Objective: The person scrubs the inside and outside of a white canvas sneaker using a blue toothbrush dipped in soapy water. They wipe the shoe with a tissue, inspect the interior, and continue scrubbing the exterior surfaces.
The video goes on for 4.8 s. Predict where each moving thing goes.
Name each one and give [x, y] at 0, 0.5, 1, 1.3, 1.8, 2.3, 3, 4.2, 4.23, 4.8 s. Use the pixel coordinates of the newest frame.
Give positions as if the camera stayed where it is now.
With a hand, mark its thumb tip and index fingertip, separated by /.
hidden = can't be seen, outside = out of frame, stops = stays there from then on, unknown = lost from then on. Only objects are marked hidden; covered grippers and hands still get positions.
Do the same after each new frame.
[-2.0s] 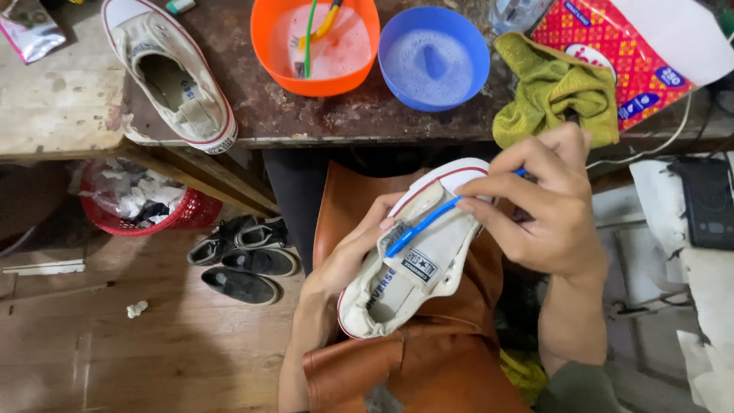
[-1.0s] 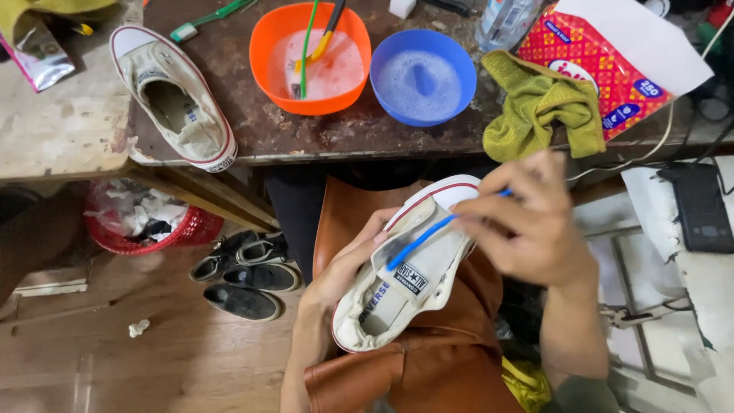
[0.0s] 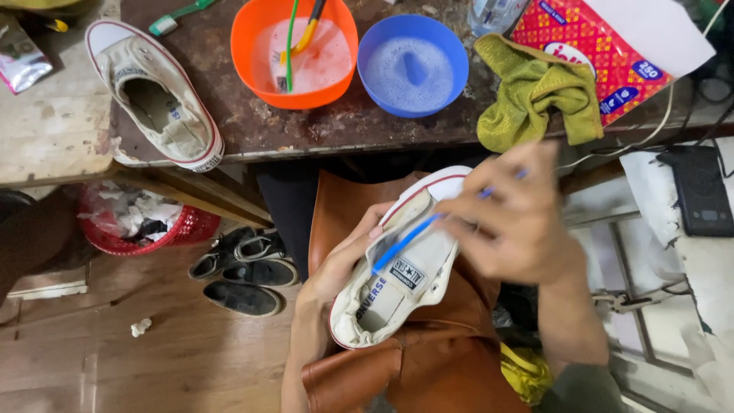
blue toothbrush: [436, 217] [445, 208] [447, 202] [451, 197] [445, 199] [441, 197] [433, 211] [427, 221] [437, 206] [442, 194]
right hand: [433, 220]/[439, 212] [454, 214]/[463, 200] [451, 207]/[462, 191] [454, 203]/[457, 190] [440, 206]/[448, 192] [441, 199]/[447, 182] [437, 210]/[438, 204] [420, 235]/[421, 217] [427, 225]/[429, 206] [441, 195]/[444, 181]

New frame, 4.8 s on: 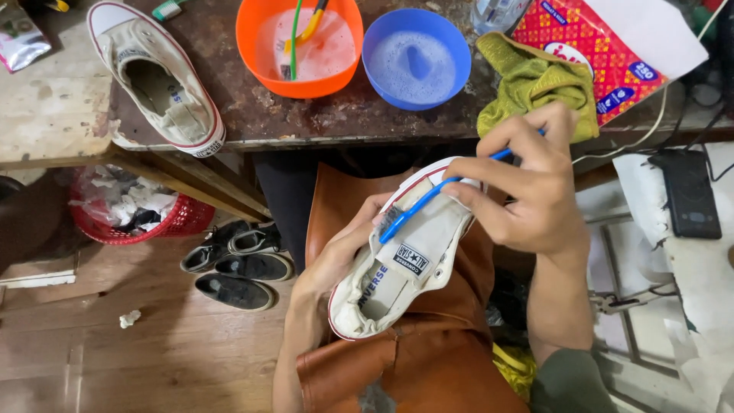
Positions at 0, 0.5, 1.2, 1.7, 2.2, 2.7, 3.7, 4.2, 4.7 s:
white canvas sneaker: [401, 249] [403, 244] [401, 240] [407, 245] [411, 245] [419, 244] [416, 242] stops
blue toothbrush: [446, 182] [449, 183] [452, 180] [494, 173] [500, 180] [497, 186] [490, 187] [486, 186] [481, 184]
left hand: [384, 214]/[408, 202] [379, 210]/[405, 199] [366, 211]/[396, 196] [378, 221]/[397, 204] [383, 218]/[404, 195] [383, 225]/[407, 191] [383, 232]/[407, 190] [387, 238]/[404, 186] [379, 236]/[398, 183]
right hand: [445, 183]/[448, 170] [450, 194]/[451, 173] [456, 184]/[456, 171] [489, 177]/[492, 162] [494, 182]/[507, 175] [494, 188]/[504, 177] [487, 196]/[495, 182] [486, 193]/[494, 181] [477, 192]/[487, 178]

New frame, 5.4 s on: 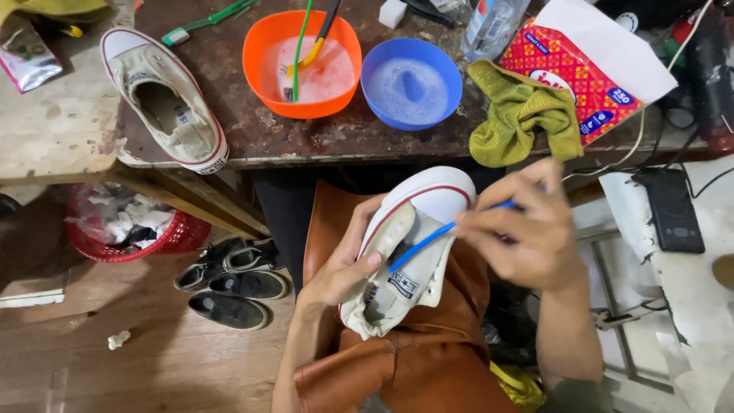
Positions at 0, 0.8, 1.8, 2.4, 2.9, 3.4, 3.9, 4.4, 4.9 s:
blue toothbrush: [453, 225] [448, 217] [440, 236] [460, 208] [467, 216] [464, 224] [460, 224] stops
left hand: [378, 256]/[391, 201] [374, 261]/[386, 195] [363, 251]/[386, 200] [359, 254]/[388, 205] [371, 260]/[391, 199] [379, 265]/[389, 202] [384, 265]/[397, 204] [372, 259]/[397, 201] [370, 258]/[398, 204]
right hand: [451, 224]/[461, 223] [446, 224]/[457, 214] [438, 237]/[443, 231] [460, 210]/[469, 200] [467, 218]/[470, 215] [463, 229]/[470, 218] [454, 234]/[471, 220] stops

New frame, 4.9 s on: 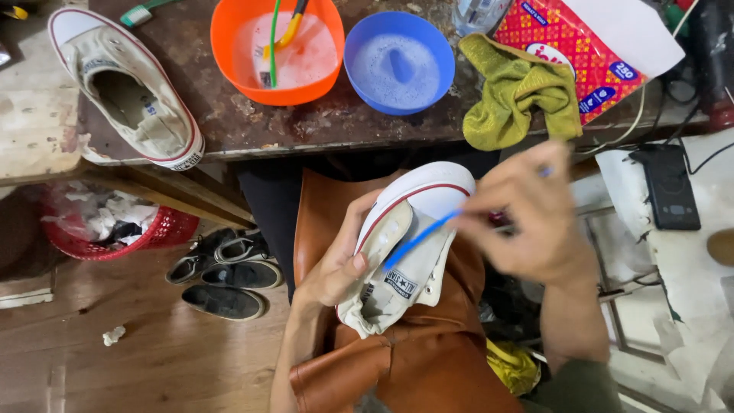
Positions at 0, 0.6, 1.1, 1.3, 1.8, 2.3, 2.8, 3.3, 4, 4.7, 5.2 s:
white canvas sneaker: [405, 248] [401, 256] [399, 257] [397, 257] [400, 262] [400, 263] [399, 264] [399, 266] [390, 263] [393, 252] [394, 257]
blue toothbrush: [454, 213] [459, 211] [451, 212] [471, 191] [486, 189] [494, 185] [486, 188] [477, 191] [429, 220] [438, 201] [441, 204]
left hand: [360, 260]/[389, 196] [363, 263]/[394, 202] [359, 258]/[399, 206] [356, 257]/[397, 203] [361, 262]/[400, 206] [356, 255]/[400, 209] [358, 251]/[400, 211] [359, 256]/[400, 212] [364, 238]/[402, 206] [367, 227]/[389, 198] [378, 226]/[402, 201]
right hand: [447, 226]/[466, 209] [453, 227]/[471, 203] [442, 213]/[465, 203] [462, 206]/[485, 185] [480, 202]/[500, 185] [487, 191]/[509, 177] [477, 203]/[500, 183] [471, 201]/[490, 184] [424, 226]/[441, 215] [431, 215]/[447, 194] [440, 214]/[452, 199]

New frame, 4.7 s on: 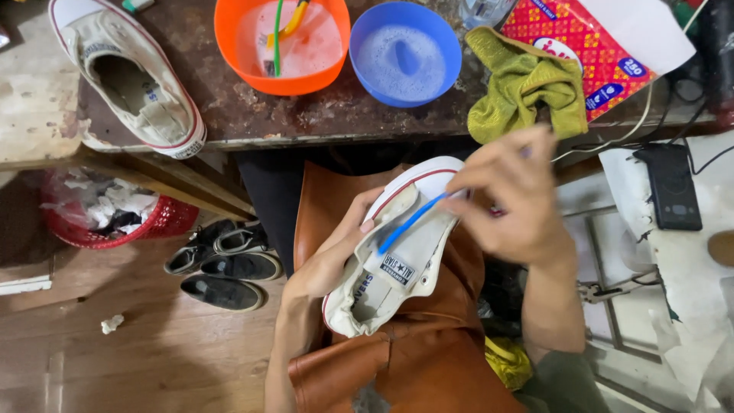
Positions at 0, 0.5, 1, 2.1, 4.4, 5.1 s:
white canvas sneaker: [396, 247] [397, 252] [393, 257] [388, 234] hidden [355, 166]
blue toothbrush: [443, 196] [445, 199] [429, 218] [430, 177] [339, 15] [339, 15]
white tissue: [638, 28] [638, 28] [638, 28] [638, 28] outside [421, 174]
left hand: [371, 221]/[393, 192] [381, 219]/[406, 195] [387, 223]/[410, 202] [364, 213]/[385, 180] unknown
right hand: [436, 209]/[453, 189] [445, 209]/[457, 194] [426, 220]/[438, 210] [425, 189]/[439, 172] outside [364, 247]/[422, 162]

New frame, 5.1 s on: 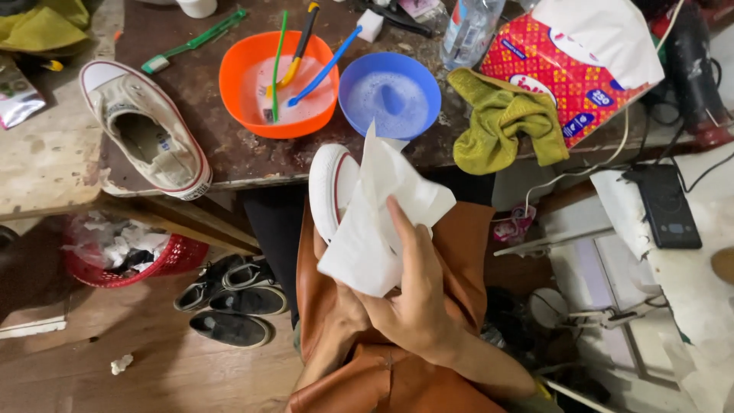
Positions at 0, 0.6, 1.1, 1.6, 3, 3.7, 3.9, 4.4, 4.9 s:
white canvas sneaker: [338, 206] [351, 232] [380, 240] [351, 255] [333, 240] [348, 249] [357, 249] [360, 248] [371, 260]
white tissue: [384, 216] [383, 210] [425, 218] [389, 226] [343, 253] [360, 261] [366, 258] [369, 249] [373, 256]
left hand: [332, 266]/[332, 205] [341, 268]/[323, 189] [357, 315]/[331, 226] [359, 259]/[303, 211] [295, 263]/[295, 211] [355, 255]/[300, 218] [343, 271]/[317, 211] [344, 255]/[324, 201] [324, 239]/[334, 198]
right hand: [344, 282]/[394, 203] [373, 264]/[374, 228] [415, 226]/[415, 258] [388, 237]/[395, 266] [357, 292]/[362, 277] [368, 250]/[389, 265] [378, 242]/[400, 266] [377, 236]/[390, 252] [389, 253]/[388, 244]

